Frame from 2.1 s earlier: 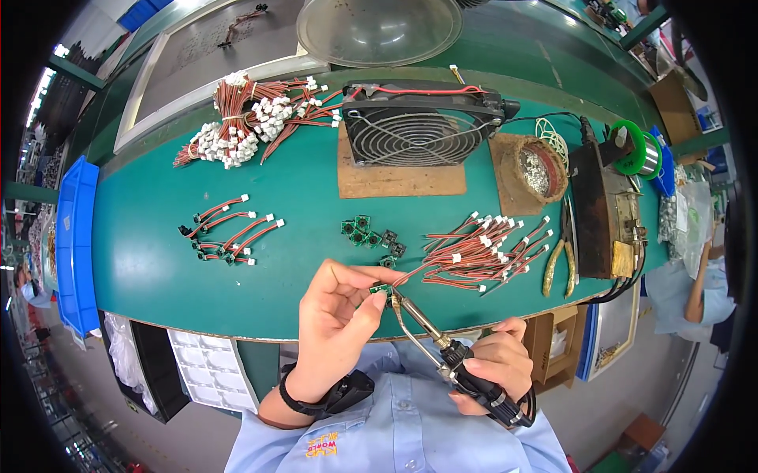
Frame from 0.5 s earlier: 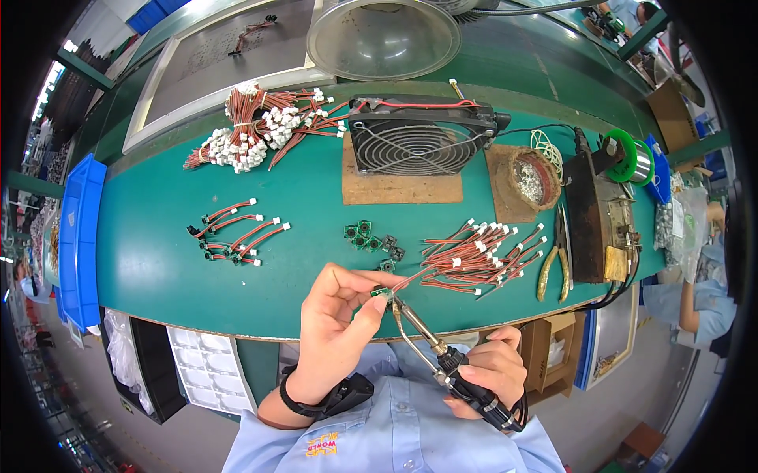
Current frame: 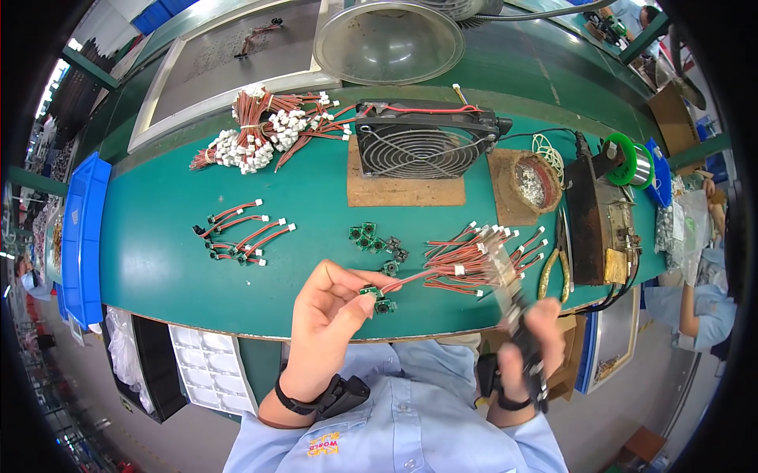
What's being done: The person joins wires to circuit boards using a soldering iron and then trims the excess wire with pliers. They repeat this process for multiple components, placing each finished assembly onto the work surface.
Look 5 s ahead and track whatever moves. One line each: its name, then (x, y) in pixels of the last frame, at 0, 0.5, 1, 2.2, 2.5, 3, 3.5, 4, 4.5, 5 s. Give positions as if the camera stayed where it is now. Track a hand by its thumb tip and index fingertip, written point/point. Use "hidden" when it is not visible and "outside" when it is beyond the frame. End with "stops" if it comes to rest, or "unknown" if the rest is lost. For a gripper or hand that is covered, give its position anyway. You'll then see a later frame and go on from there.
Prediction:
soldering iron with solder feed tube: (519, 325) (537, 289) (448, 276) (458, 303) (485, 298) (485, 291) (453, 292) (447, 293) stops
small green circuit board with lead: (377, 298) (347, 301) (319, 303) hidden hidden (398, 330) (392, 327) stops
red and black wire with white connector: hidden hidden hidden hidden (442, 343) (428, 330) (411, 328) (404, 329) stops
left hand: (371, 296)/(358, 289) (339, 298)/(331, 291) (308, 301)/(301, 294) (405, 352)/(419, 339) (409, 350)/(422, 340) (397, 332)/(397, 304) (377, 324)/(397, 310) (374, 323)/(396, 313) stops
right hand: (499, 343)/(531, 315) (502, 304)/(515, 290) (443, 307)/(438, 294) (446, 354)/(444, 332) (439, 340)/(472, 333) (437, 349)/(482, 315) (405, 355)/(448, 329) (401, 356)/(444, 331) unknown

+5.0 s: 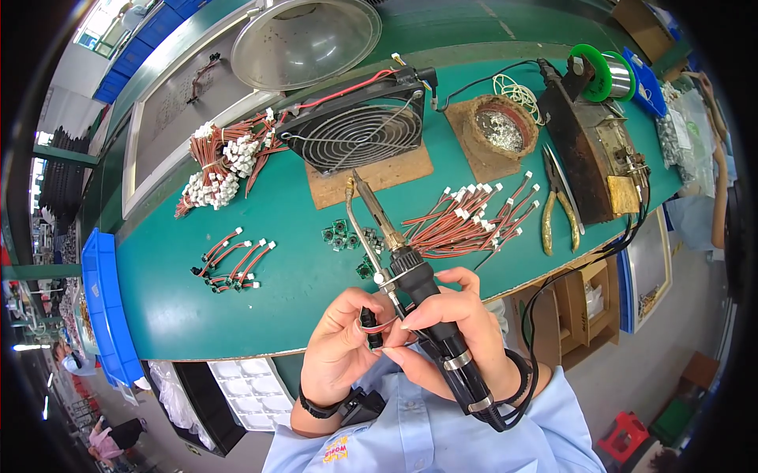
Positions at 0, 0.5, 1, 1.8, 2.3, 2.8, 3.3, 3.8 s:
soldering iron with solder feed tube: (415, 277) (415, 278) (412, 278) (435, 261) (486, 316) (455, 344) stops
small green circuit board with lead: (371, 328) (373, 330) (374, 329) (378, 331) (328, 287) stops
red and black wire with white connector: (381, 325) (384, 328) (386, 328) (397, 318) (332, 263) stops
left hand: (348, 326)/(376, 307) (352, 326)/(378, 307) (353, 327)/(379, 307) (369, 332)/(369, 313) (341, 286)/(337, 278) (347, 285)/(339, 280) stops
right hand: (391, 349)/(414, 322) (392, 351)/(412, 323) (391, 350)/(411, 321) (408, 343)/(429, 302) (464, 358)/(494, 305) (451, 377)/(457, 346) stops

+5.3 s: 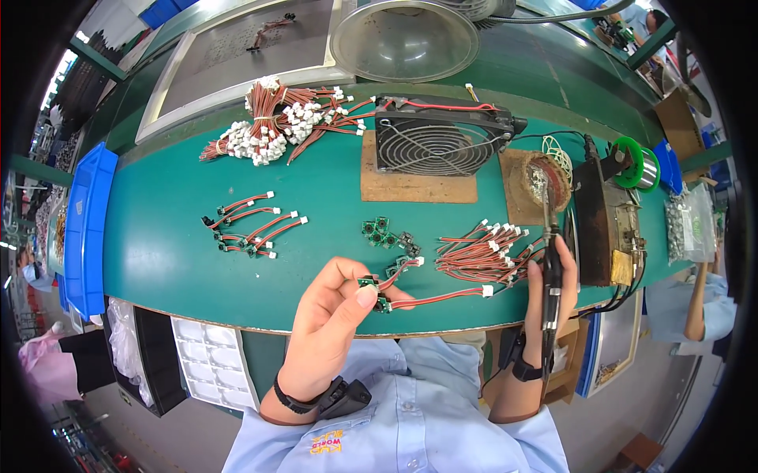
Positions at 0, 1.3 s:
soldering iron with solder feed tube: (552, 272) (520, 251)
small green circuit board with lead: (375, 293) (242, 248)
red and black wire with white connector: (400, 272) (260, 229)
left hand: (370, 287)/(371, 285) (410, 299)/(414, 276)
right hand: (538, 268)/(558, 245) (483, 272)/(499, 262)

